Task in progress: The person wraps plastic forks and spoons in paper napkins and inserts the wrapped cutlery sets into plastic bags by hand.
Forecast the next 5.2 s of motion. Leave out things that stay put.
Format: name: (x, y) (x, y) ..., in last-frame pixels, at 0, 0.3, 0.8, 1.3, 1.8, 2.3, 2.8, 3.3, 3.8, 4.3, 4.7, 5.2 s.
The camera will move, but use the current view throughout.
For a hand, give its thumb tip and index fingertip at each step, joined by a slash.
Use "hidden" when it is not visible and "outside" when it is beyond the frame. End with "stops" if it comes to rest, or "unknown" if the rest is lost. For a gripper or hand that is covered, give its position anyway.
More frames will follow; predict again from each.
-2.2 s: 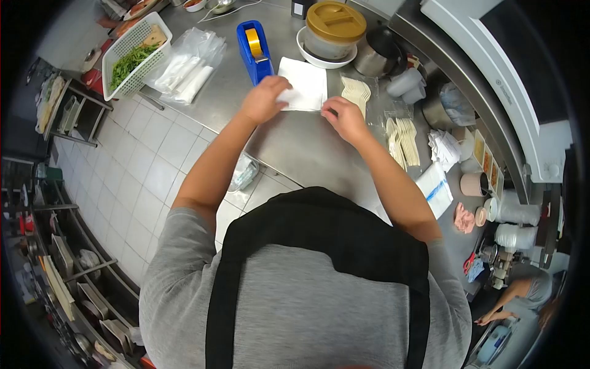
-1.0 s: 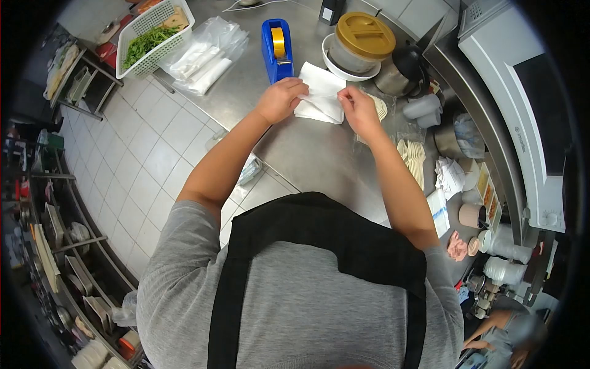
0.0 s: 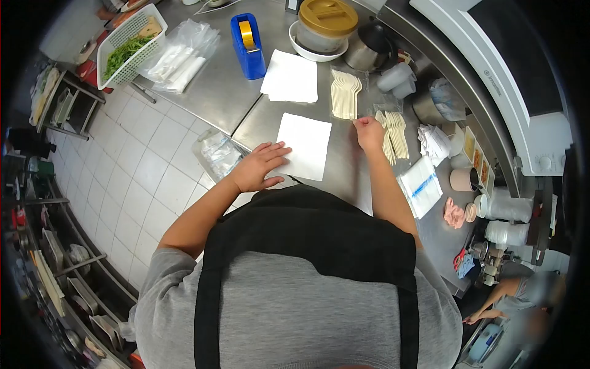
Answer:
white paper napkin: (302, 146) (302, 146) (302, 146) (302, 146) (302, 146) (303, 147) (298, 154) (304, 138) (304, 134) (324, 138) (405, 180) (440, 243)
cream plastic fork: hidden (363, 142) (371, 172) (357, 173) (354, 169) (349, 163) (293, 145) hidden hidden hidden hidden hidden
cream plastic spoon: hidden hidden hidden (395, 176) (394, 173) (351, 162) (295, 143) hidden hidden hidden hidden hidden
left hand: (280, 179)/(286, 163) (285, 180)/(290, 162) (359, 179)/(369, 176) (352, 175)/(362, 168) (293, 163)/(303, 151) (279, 177)/(288, 165) (277, 178)/(280, 172) (288, 134)/(285, 129) (293, 122)/(292, 116) (218, 81)/(219, 75) (179, 72)/(167, 69) (372, 195)/(386, 192)
right hand: (355, 120)/(359, 123) (367, 166)/(365, 171) (395, 165)/(397, 164) (397, 186)/(402, 186) (394, 183)/(398, 182) (351, 172)/(356, 171) (306, 151)/(308, 145) (317, 128)/(314, 132) (316, 137)/(318, 124) (335, 146)/(327, 143) (408, 194)/(402, 185) (441, 251)/(439, 244)

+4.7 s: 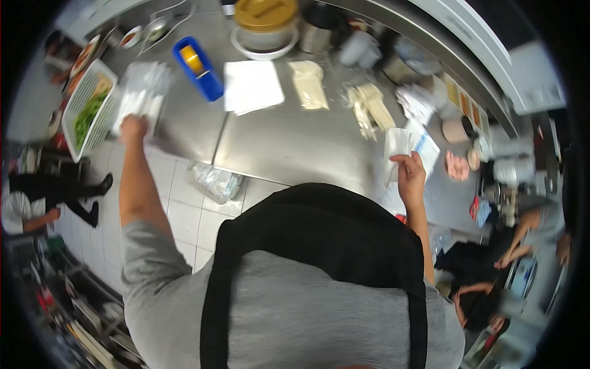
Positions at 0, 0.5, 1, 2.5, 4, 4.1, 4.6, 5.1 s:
white paper napkin: (396, 151) (451, 203) (456, 246) (447, 196) (418, 162) (415, 160) (381, 152) (351, 155)
clear plastic bag: hidden hidden hidden (417, 126) (397, 133) (407, 139) (385, 149) (366, 159)
left hand: (143, 117)/(132, 118) (367, 179)/(379, 172) (452, 172)/(456, 170) (405, 119)/(403, 115) (401, 155)/(411, 142) (410, 167)/(428, 150) (406, 191)/(428, 178) (395, 203)/(415, 191)
right hand: (403, 167)/(394, 159) (453, 210)/(449, 204) (454, 254)/(454, 246) (450, 207)/(446, 201) (418, 184)/(416, 173) (411, 181)/(407, 171) (395, 170)/(390, 155) (365, 169)/(355, 153)

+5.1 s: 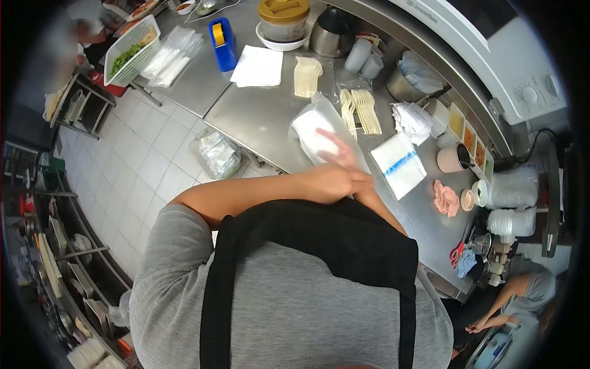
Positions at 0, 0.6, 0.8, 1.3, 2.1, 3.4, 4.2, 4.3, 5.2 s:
white paper napkin: (315, 134) (292, 160) (288, 157) (277, 151) (268, 143) (146, 66) hidden hidden hidden
clear plastic bag: (324, 137) (301, 156) (298, 155) (288, 146) (276, 140) (159, 41) (164, 43) (164, 43) hidden
cream plastic fork: hidden hidden hidden hidden hidden hidden (357, 124) (356, 120) (313, 135)
left hand: (347, 189)/(372, 184) (296, 118)/(298, 100) (294, 118)/(299, 98) (275, 124)/(282, 105) (264, 132)/(270, 125) (164, 47)/(149, 40) (195, 36)/(194, 32) (238, 66)/(240, 60) (326, 167)/(329, 168)
right hand: (324, 149)/(318, 131) (306, 175)/(295, 162) (302, 174)/(288, 157) (292, 164)/(274, 148) (278, 163)/(262, 141) (313, 151)/(311, 141) (352, 131)/(357, 133) (350, 129)/(356, 132) (367, 176)/(373, 174)

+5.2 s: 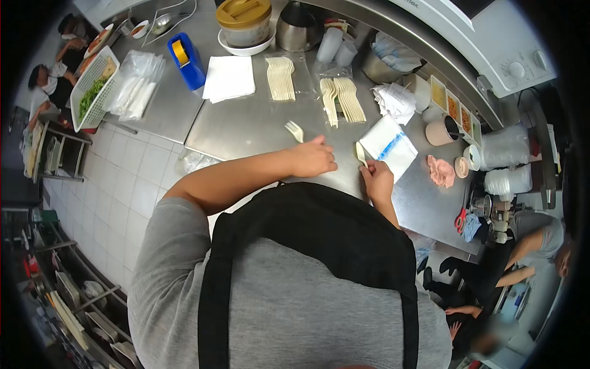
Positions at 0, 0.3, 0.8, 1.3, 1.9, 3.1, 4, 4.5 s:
white paper napkin: (230, 78) (230, 78) (229, 74) (257, 104) (270, 153) (280, 140) (411, 224) (423, 249)
cream plastic fork: (301, 138) (318, 154) (315, 151) (322, 149) (320, 153) hidden hidden hidden
cream plastic spoon: (364, 161) (364, 168) (316, 142) (323, 148) (320, 152) hidden hidden hidden
left hand: (321, 169)/(324, 169) (313, 144)/(320, 143) (242, 95)/(242, 88) (269, 133)/(269, 127) (246, 179)/(256, 172) (266, 129)/(266, 124) (414, 168)/(415, 164) (438, 170)/(440, 168)
right hand: (362, 169)/(368, 165) (361, 173)/(367, 170) (311, 149)/(320, 145) (323, 158)/(329, 154) (323, 161)/(327, 156) (292, 135)/(296, 130) (413, 237)/(411, 228) (421, 261)/(422, 252)

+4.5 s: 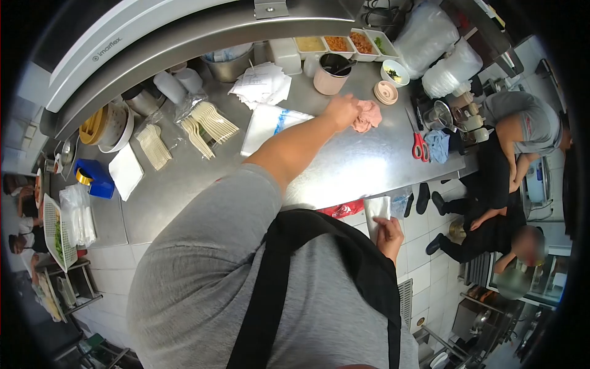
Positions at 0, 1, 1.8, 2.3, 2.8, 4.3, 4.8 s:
white paper napkin: (377, 215) (349, 194) (347, 183) (335, 166) (271, 131) (230, 200) (205, 199)
clear plastic bag: hidden hidden (277, 153) (272, 150) (265, 163) (206, 128) (244, 116)
blue-striped pack of plastic bags: (277, 125) (281, 139) (283, 137) (282, 140) (280, 145) (269, 146) (269, 146)
clear packet of cream plastic cutlery: (207, 126) (207, 126) (207, 126) (207, 126) (207, 126) (209, 171) (206, 179)
left hand: (351, 118)/(355, 113) (274, 149)/(275, 136) (271, 141)/(271, 137) (269, 137)/(270, 134) (262, 173)/(265, 169) (214, 80)/(217, 74) (238, 79)/(237, 73)
right hand: (384, 228)/(377, 219) (361, 203)/(352, 199) (358, 190)/(350, 186) (348, 168)/(340, 165) (281, 144)/(274, 134) (251, 198)/(242, 205) (196, 193)/(189, 193)

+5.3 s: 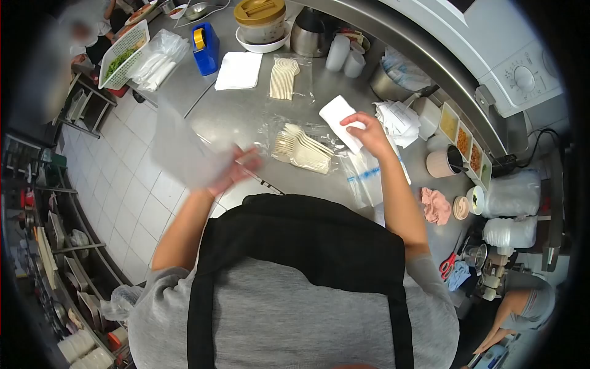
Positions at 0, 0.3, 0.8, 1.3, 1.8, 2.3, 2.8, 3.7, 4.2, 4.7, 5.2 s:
white paper napkin: (342, 122) (318, 142) (347, 114) (370, 141) (318, 156) (332, 152) (327, 171) (312, 140) (294, 144) (286, 165) (278, 166)
clear plastic bag: (189, 148) (200, 186) (287, 96) (165, 99) (240, 156) (274, 150) (264, 157) (301, 135) (302, 146) (298, 166) (294, 164)
clear packet of cream plastic cutlery: (302, 148) (295, 148) (349, 98) (342, 98) stops
left hand: (235, 147)/(242, 154) (251, 152)/(261, 154) (311, 69)/(319, 66) (212, 76)/(213, 74) (280, 140)/(277, 145) (297, 168)/(303, 167) (306, 149)/(320, 133) (318, 170)/(350, 151) (331, 205)/(366, 197) (281, 132)/(281, 114) (280, 130)/(282, 106)
right hand: (348, 131)/(343, 125) (323, 151)/(318, 144) (348, 121)/(345, 115) (371, 152)/(368, 143) (321, 162)/(317, 158) (328, 158)/(333, 157) (328, 186)/(328, 170) (327, 170)/(322, 156) (303, 165)/(295, 145) (299, 176)/(288, 163) (295, 182)/(277, 167)

